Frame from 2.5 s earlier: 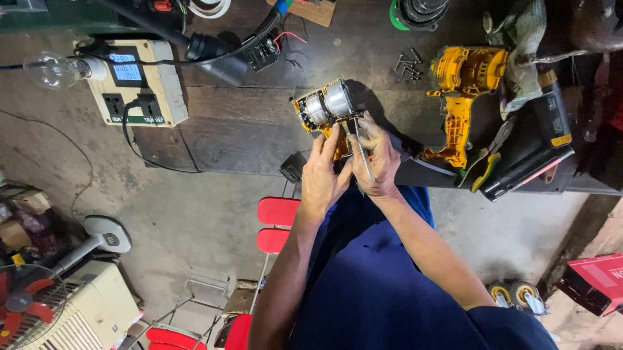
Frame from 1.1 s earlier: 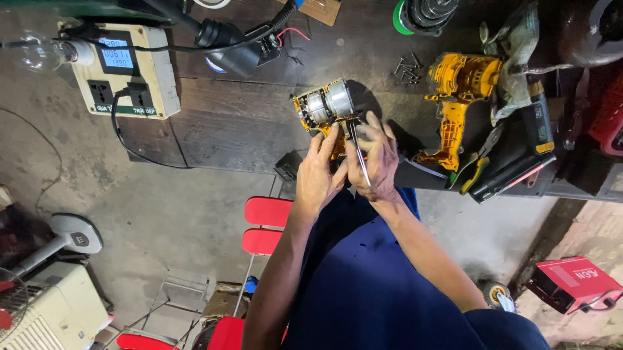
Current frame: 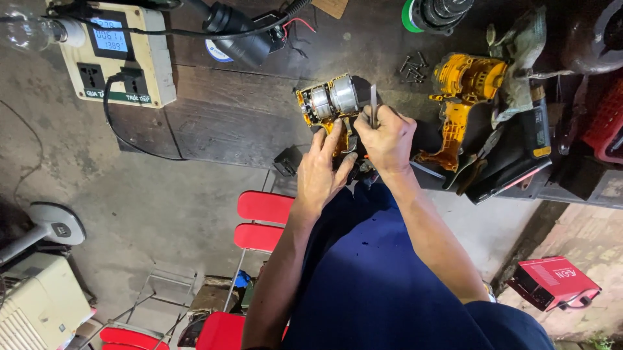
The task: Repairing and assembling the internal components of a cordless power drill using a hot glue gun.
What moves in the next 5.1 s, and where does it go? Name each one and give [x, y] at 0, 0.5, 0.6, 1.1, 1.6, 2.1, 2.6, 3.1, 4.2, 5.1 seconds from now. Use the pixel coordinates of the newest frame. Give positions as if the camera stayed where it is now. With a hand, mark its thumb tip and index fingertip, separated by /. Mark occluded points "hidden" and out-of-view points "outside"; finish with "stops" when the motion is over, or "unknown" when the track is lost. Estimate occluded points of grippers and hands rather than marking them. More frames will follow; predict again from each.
metal tweezers: [374, 106] [371, 104] [369, 104] [364, 107] [370, 111] [383, 104] [420, 98] [414, 113] stops
blue hot glue gun: hidden hidden hidden hidden [388, 165] [388, 165] [388, 165] [391, 149] [404, 159] [405, 143]
right hand: [366, 115]/[367, 115] [363, 115]/[367, 121] [363, 115]/[368, 120] [363, 115]/[371, 128] [364, 122]/[369, 127] [370, 117]/[367, 108] [406, 116]/[420, 111] [373, 165]/[386, 173] [396, 167]/[391, 176] [383, 153]/[391, 154]

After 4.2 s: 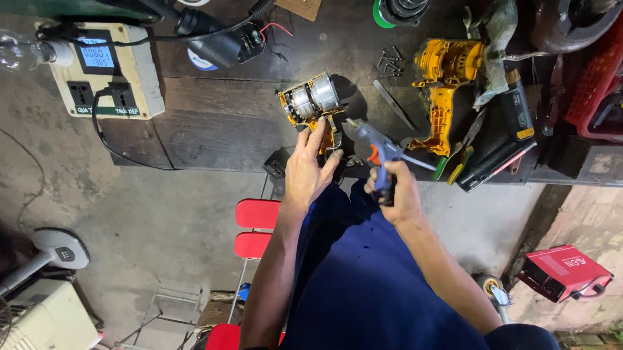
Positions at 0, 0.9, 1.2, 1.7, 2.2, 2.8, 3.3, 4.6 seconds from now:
blue hot glue gun: [381, 146] [376, 128] [377, 128] [372, 132] [368, 135] [369, 134] [362, 136] [494, 244]
left hand: [340, 154]/[322, 118] [339, 155]/[321, 119] [339, 155]/[321, 119] [338, 155]/[321, 119] [339, 154]/[321, 120] [339, 154]/[321, 119] [339, 155]/[321, 119] [408, 187]/[406, 160]
right hand: [382, 160]/[378, 170] [367, 147]/[374, 147] [363, 148]/[375, 150] [356, 150]/[375, 140] [357, 155]/[375, 142] [360, 155]/[376, 142] [355, 154]/[371, 140] [490, 243]/[466, 233]

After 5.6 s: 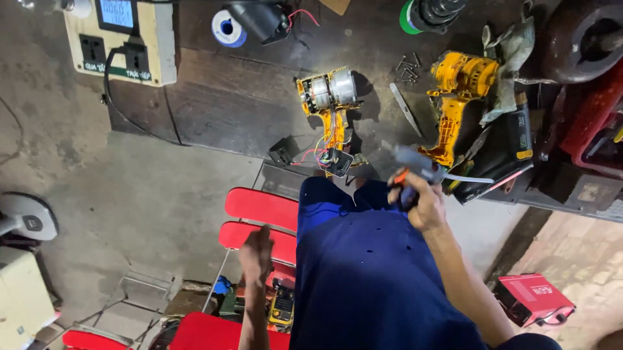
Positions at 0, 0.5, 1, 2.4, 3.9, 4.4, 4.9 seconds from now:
blue hot glue gun: [417, 167] [402, 134] [397, 127] [417, 146] [382, 163] stops
left hand: [267, 232]/[265, 236] [306, 184]/[302, 177] [301, 184]/[300, 179] [327, 171]/[328, 163] [352, 185]/[337, 158] stops
right hand: [404, 175]/[401, 171] [383, 136]/[376, 163] [386, 141]/[402, 167] [407, 174]/[413, 150] [384, 178]/[392, 183] [389, 173]/[394, 173] [386, 172]/[394, 169]

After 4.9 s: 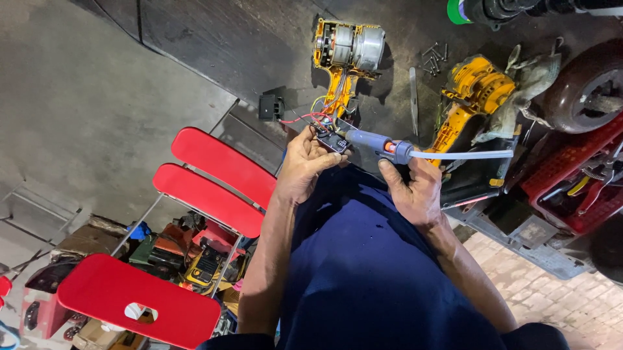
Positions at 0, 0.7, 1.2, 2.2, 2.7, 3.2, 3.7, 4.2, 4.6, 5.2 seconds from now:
left hand: [342, 159]/[333, 128] [345, 159]/[336, 126] [346, 159]/[336, 126] [346, 158]/[337, 126] [347, 158]/[337, 125] [350, 158]/[335, 125] [355, 148]/[335, 129] stops

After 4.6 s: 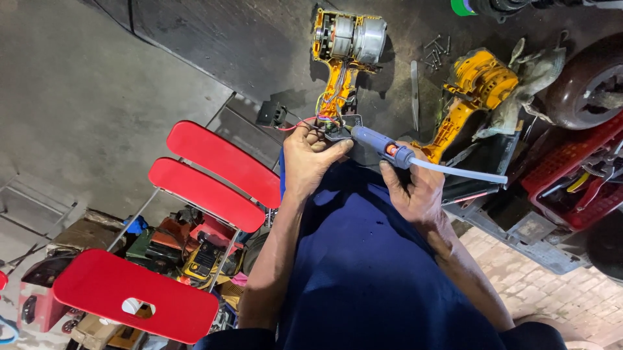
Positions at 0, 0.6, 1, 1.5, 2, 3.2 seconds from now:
black control board with wires: [336, 131] [336, 131] [336, 131] [337, 132] [338, 131] [327, 141]
left hand: [355, 143]/[333, 122] [354, 143]/[333, 123] [355, 143]/[333, 122] [354, 144]/[333, 122] [353, 146]/[332, 124] [323, 155]/[321, 112]
right hand: [383, 160]/[393, 146] [384, 160]/[394, 146] [384, 160]/[394, 147] [385, 158]/[396, 143] [389, 156]/[401, 142] [391, 145]/[385, 171]

